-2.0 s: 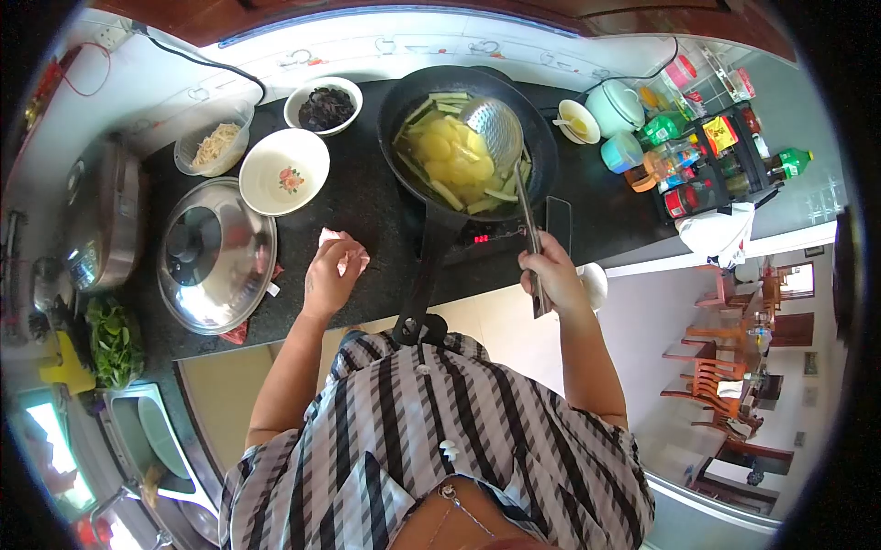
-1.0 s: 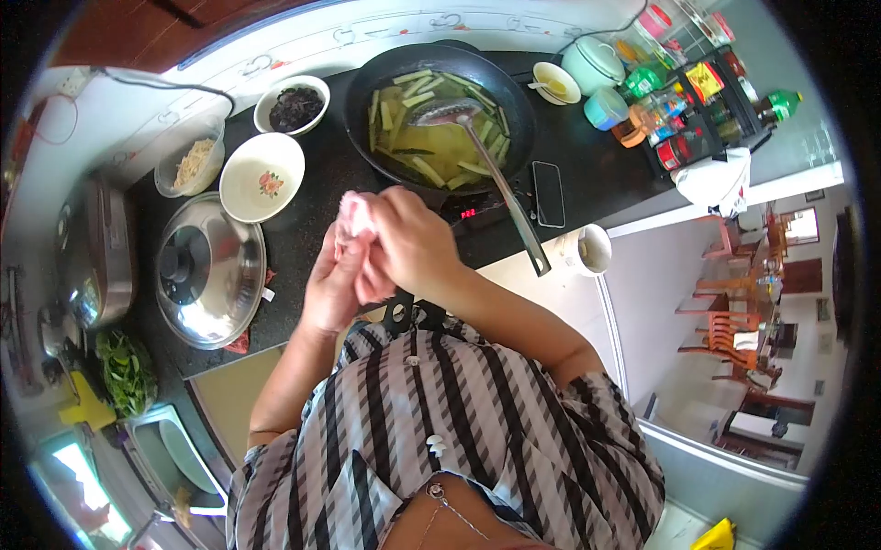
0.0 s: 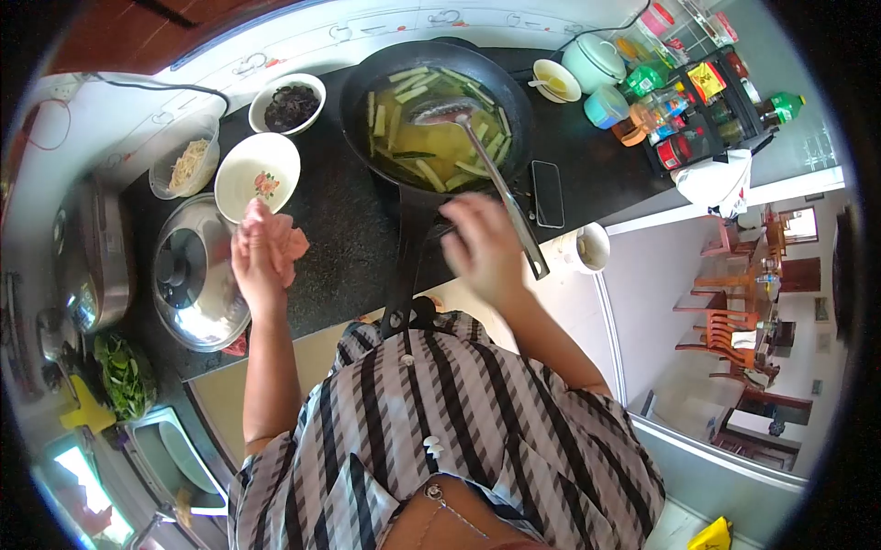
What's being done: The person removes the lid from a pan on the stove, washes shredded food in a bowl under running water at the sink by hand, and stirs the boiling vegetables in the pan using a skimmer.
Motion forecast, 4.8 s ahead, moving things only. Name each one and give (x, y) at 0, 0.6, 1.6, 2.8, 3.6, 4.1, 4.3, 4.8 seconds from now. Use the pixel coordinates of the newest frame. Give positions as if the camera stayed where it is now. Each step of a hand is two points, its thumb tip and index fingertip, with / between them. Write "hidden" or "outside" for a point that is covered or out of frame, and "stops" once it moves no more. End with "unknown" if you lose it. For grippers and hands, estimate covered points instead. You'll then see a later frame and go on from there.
metal skimmer: (485, 154) (497, 119) (443, 176) (502, 174) (475, 177) (507, 164) (530, 129) (527, 104)
pink cloth: (279, 241) (326, 242) (332, 258) (332, 258) (339, 256) (334, 246) (333, 243) (328, 237)
left hand: (260, 226)/(268, 211) (335, 270)/(328, 237) (322, 216)/(321, 202) (401, 148)/(404, 138) (334, 234)/(331, 218) (331, 258)/(331, 239) (329, 255)/(329, 238) (330, 246)/(320, 234)
right hand: (451, 243)/(452, 215) (514, 231)/(514, 213) (494, 254)/(473, 249) (544, 268)/(520, 257) (533, 280)/(510, 270) (545, 262)/(533, 250) (550, 228)/(544, 213) (541, 187)/(542, 179)

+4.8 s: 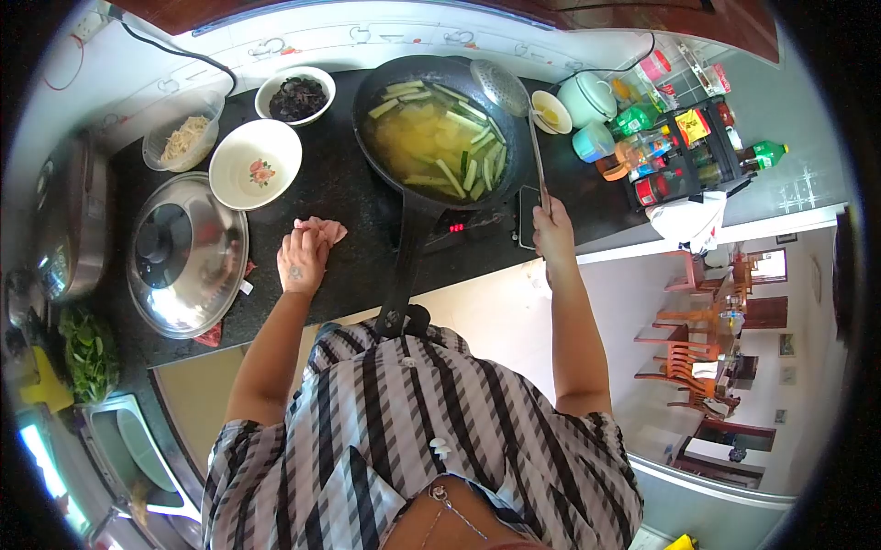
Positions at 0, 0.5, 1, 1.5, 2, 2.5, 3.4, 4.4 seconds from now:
metal skimmer: (533, 131) (504, 148) (498, 141) (529, 142) (495, 173) (482, 153) (472, 149) (450, 179)
right hand: (535, 209)/(536, 201) (527, 215)/(515, 212) (524, 238)/(516, 227) (538, 218)/(535, 210) (527, 245)/(514, 243) (508, 268)/(501, 252) (504, 200)/(486, 199) (493, 288)/(482, 272)

